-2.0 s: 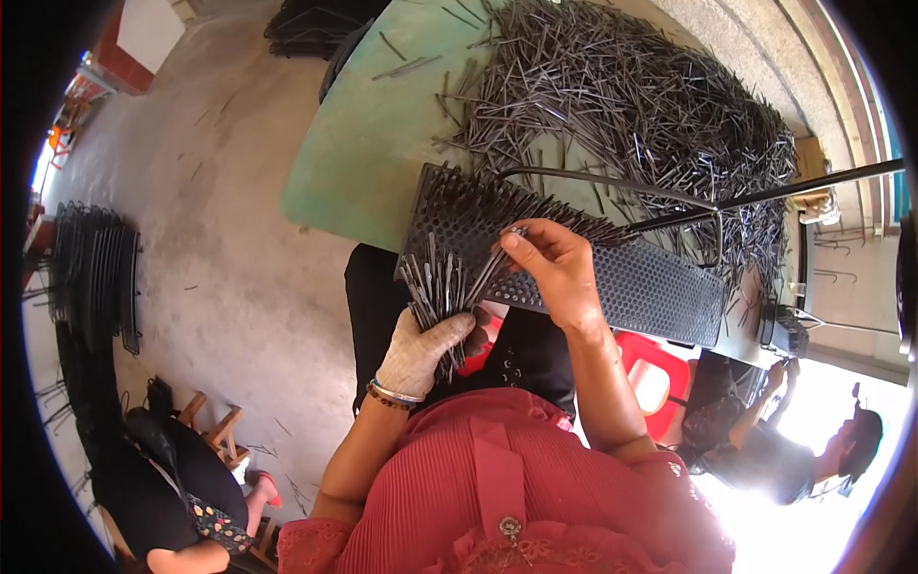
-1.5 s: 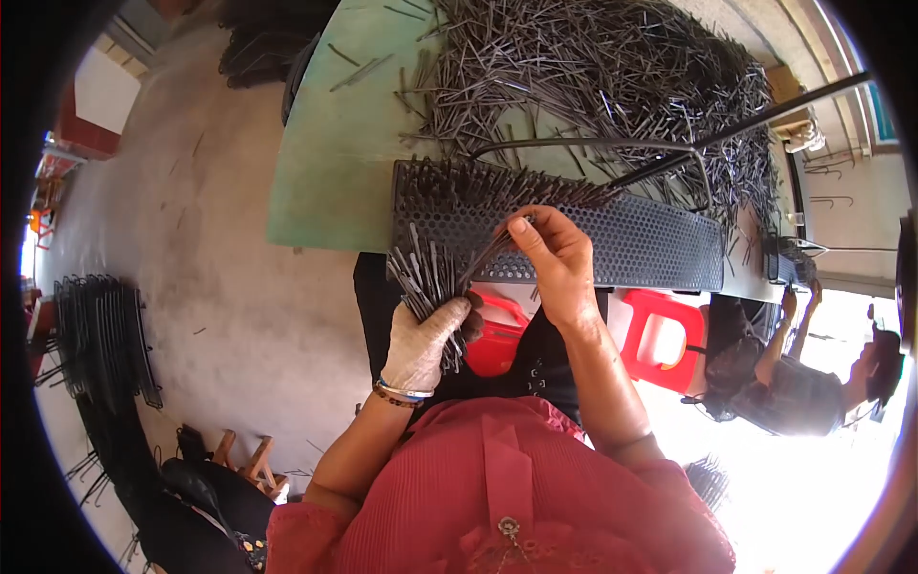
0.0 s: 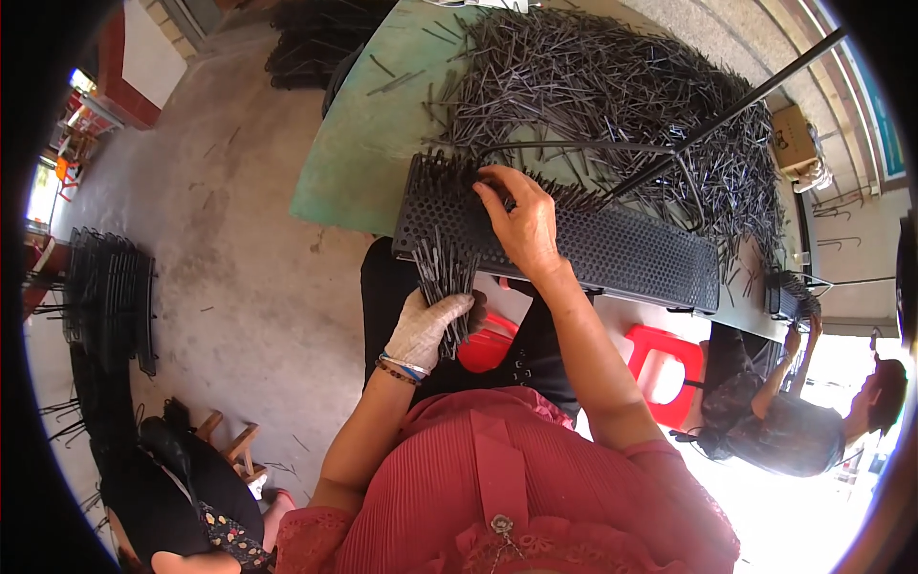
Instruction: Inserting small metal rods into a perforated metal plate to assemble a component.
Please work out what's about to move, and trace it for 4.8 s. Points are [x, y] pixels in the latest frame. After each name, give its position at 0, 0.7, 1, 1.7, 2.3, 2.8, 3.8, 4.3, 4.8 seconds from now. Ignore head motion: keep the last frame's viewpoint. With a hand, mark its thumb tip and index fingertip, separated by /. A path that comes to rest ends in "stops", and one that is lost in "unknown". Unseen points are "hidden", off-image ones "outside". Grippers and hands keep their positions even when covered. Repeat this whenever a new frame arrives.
bundle of thin dark metal rods: [446, 286] [469, 289] [470, 290] [486, 294] [484, 294] [485, 295] [485, 297] [498, 294] [503, 301]
left hand: [467, 300]/[468, 291] [489, 297]/[492, 291] [488, 302]/[493, 293] [503, 307]/[507, 302] [502, 310]/[507, 307] [501, 310]/[507, 306] [504, 313]/[508, 308] [517, 322]/[518, 307] [522, 319]/[523, 303]
right hand: [481, 188]/[487, 174] [493, 176]/[495, 163] [477, 197]/[477, 181] [527, 181]/[521, 181] [534, 179]/[536, 169] [514, 191]/[513, 179] [511, 201]/[504, 183] [491, 252]/[488, 245] [566, 180]/[560, 178]

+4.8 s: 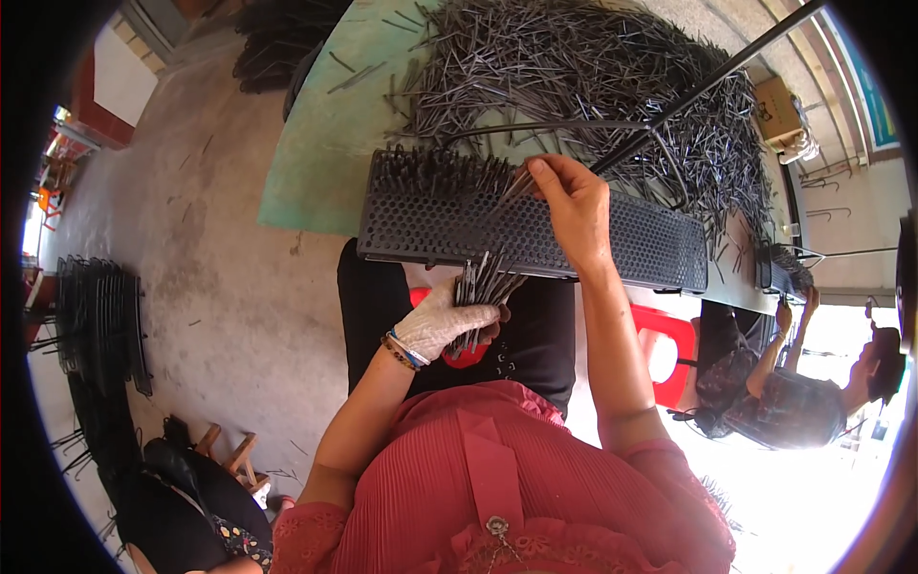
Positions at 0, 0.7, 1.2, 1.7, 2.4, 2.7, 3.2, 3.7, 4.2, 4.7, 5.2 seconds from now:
right hand: [534, 164]/[529, 162] [516, 169]/[519, 160] [505, 170]/[507, 158] [490, 186]/[490, 172] [494, 184]/[493, 171] [489, 189]/[486, 176] [499, 183]/[504, 171] [496, 242]/[496, 242] [542, 138]/[537, 141] [539, 136]/[536, 141] [505, 179]/[512, 166]

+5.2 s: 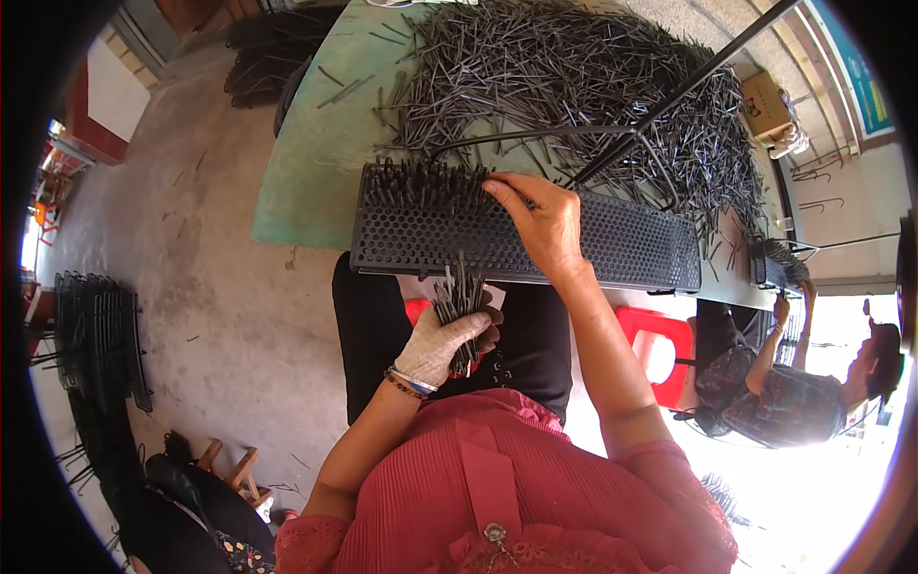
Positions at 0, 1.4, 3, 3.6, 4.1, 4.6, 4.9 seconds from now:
bundle of thin dark metal rods: [459, 306] [464, 310] [470, 309] [486, 298] stops
left hand: [484, 317]/[486, 301] [487, 319]/[489, 302] [493, 320]/[498, 304] [508, 307]/[510, 300] [514, 305]/[515, 302] [512, 310]/[514, 302] [511, 312]/[512, 299]
right hand: [494, 189]/[501, 176] [488, 179]/[495, 173] [520, 178]/[524, 170] [515, 246]/[506, 257] [554, 179]/[555, 168] [552, 183]/[554, 172] [550, 189]/[556, 177]

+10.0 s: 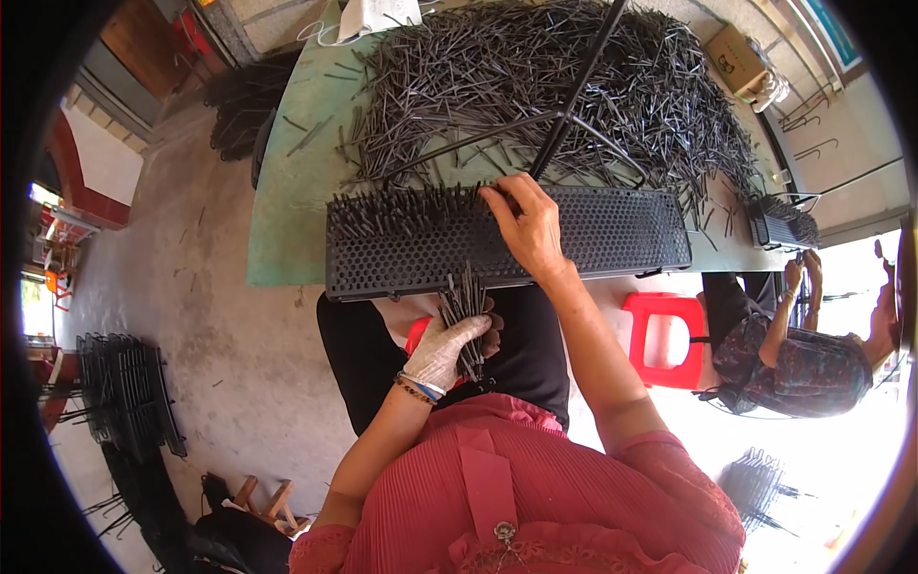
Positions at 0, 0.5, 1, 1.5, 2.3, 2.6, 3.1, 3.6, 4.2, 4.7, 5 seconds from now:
right hand: [486, 194]/[496, 189] [481, 200]/[489, 192] [478, 191]/[487, 183] [495, 184]/[502, 179] [484, 207]/[489, 191] [475, 266]/[481, 256] [489, 217]/[488, 207] [463, 193]/[465, 179] [448, 216]/[441, 200] [446, 214]/[440, 199] [452, 207]/[447, 191]

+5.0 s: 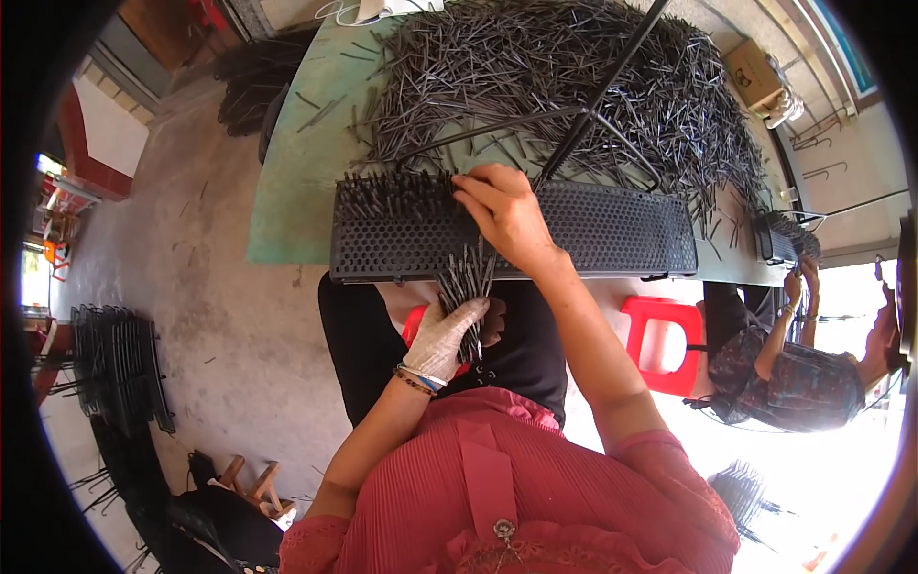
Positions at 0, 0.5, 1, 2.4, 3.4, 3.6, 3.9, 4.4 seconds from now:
right hand: [465, 195]/[462, 178] [497, 235]/[496, 233] [514, 178]/[521, 172] [489, 190]/[493, 178] [530, 178]/[531, 171] [531, 179]/[532, 172] stops

